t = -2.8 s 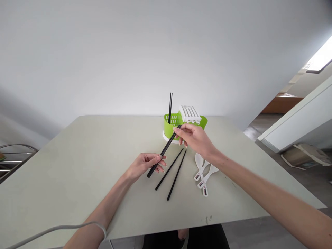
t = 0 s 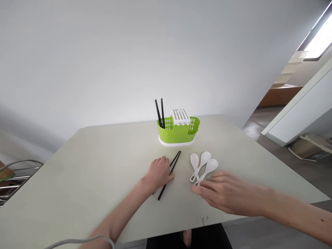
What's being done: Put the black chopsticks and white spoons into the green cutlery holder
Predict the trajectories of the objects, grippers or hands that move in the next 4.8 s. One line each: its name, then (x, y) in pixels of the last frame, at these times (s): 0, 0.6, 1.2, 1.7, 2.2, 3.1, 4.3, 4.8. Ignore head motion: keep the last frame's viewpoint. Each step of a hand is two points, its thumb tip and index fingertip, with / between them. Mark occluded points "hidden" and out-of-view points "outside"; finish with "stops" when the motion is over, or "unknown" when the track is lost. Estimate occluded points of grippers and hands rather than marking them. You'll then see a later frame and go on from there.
pair of black chopsticks: (169, 173) (159, 160) (173, 157) (172, 164) (173, 162) (142, 108) (156, 117) (155, 117)
left hand: (170, 173)/(169, 170) (157, 163)/(157, 168) (174, 151)/(176, 155) (161, 150)/(163, 150) (163, 152)/(163, 156) (141, 102)/(136, 106) (162, 119)/(156, 122) (150, 141)/(148, 149)
right hand: (205, 193)/(194, 193) (213, 197)/(202, 197) (184, 177)/(175, 182) (187, 178)/(180, 188) (191, 178)/(185, 186) (236, 161)/(231, 161) (233, 168)/(230, 168) (233, 166)/(228, 166)

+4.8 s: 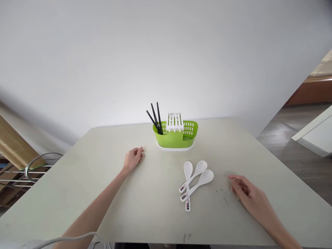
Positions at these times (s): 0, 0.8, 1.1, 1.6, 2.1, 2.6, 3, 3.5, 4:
white plastic spoon: (200, 183) (200, 183) (196, 188) (197, 192) (225, 188) (164, 194) (150, 165) (131, 122) (150, 124)
left hand: (144, 145)/(144, 153) (138, 158)/(140, 164) (138, 159)/(140, 165) (138, 160)/(141, 165) (138, 160)/(140, 166) (173, 182)/(175, 181) (155, 158)/(159, 163) (131, 111)/(132, 121) (160, 124)/(155, 132)
right hand: (232, 182)/(228, 180) (208, 171)/(208, 175) (207, 170)/(209, 178) (207, 173)/(207, 179) (206, 164)/(208, 167) (165, 161)/(169, 165) (186, 160)/(186, 156) (224, 179)/(222, 179) (223, 178)/(220, 178)

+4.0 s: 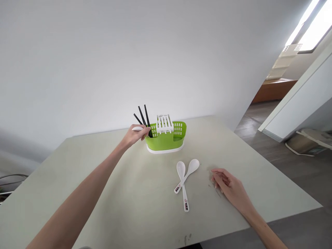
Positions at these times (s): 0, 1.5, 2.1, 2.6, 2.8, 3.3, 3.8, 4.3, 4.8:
white plastic spoon: (188, 174) (188, 174) (187, 178) (168, 137) (149, 121) (147, 133) (145, 136) (142, 139) (142, 139)
left hand: (151, 128)/(146, 136) (131, 147)/(130, 149) (133, 158)/(134, 160) (134, 159)/(135, 163) (133, 161)/(135, 164) stops
right hand: (214, 173)/(211, 174) (211, 172)/(210, 171) (193, 164)/(195, 168) (178, 123)/(182, 125) (159, 107)/(162, 107) (148, 128)/(151, 130) (146, 137)/(148, 136) (167, 156)/(165, 157) (180, 170)/(178, 164)

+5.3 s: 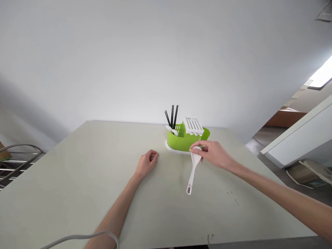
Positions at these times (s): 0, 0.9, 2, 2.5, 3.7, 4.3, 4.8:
white plastic spoon: (193, 169) (182, 130) (183, 136) stops
green cutlery holder: (187, 138) (187, 138) (187, 138) (186, 138) (199, 138) (203, 136) (203, 136)
left hand: (158, 154)/(158, 157) (159, 154)/(158, 158) (159, 155)/(158, 159) (160, 157)/(159, 160) (143, 164)/(143, 166) (143, 164)/(143, 167) (146, 163)/(146, 165)
right hand: (191, 151)/(192, 152) (182, 125)/(179, 127) (189, 140)/(185, 139) (202, 152)/(199, 141) (205, 155)/(207, 142) (186, 170)/(187, 161) (182, 168)/(183, 160)

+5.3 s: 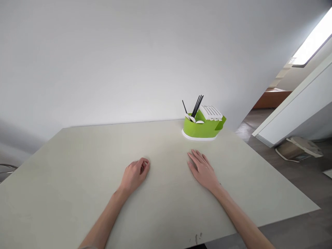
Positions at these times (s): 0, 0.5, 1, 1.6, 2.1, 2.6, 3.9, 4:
left hand: (148, 163)/(148, 166) (149, 164)/(148, 166) (148, 165)/(148, 166) (147, 165)/(148, 167) (144, 165)/(145, 166) (144, 163)/(143, 160) (112, 207)/(113, 208) (112, 207)/(112, 207)
right hand: (189, 163)/(188, 153) (190, 163)/(188, 154) (190, 163)/(187, 154) (197, 165)/(195, 155) (201, 161)/(202, 151) (201, 160)/(200, 152) (220, 143)/(231, 127) (220, 140)/(230, 125)

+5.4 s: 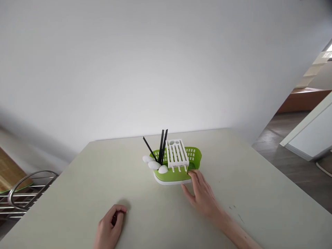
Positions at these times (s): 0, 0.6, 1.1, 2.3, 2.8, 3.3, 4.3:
bundle of black chopsticks: (161, 149) (161, 149) (161, 149) (106, 137) (104, 178) (121, 182) (100, 204)
left hand: (123, 211)/(125, 214) (131, 183)/(131, 182) (161, 135)/(150, 134) (73, 124)/(81, 124) (103, 155)/(95, 177) (126, 162)/(116, 180) (122, 181)/(112, 180)
right hand: (185, 185)/(185, 173) (213, 203)/(212, 191) (214, 201)/(210, 194) (214, 201)/(210, 201) (216, 203)/(211, 201) stops

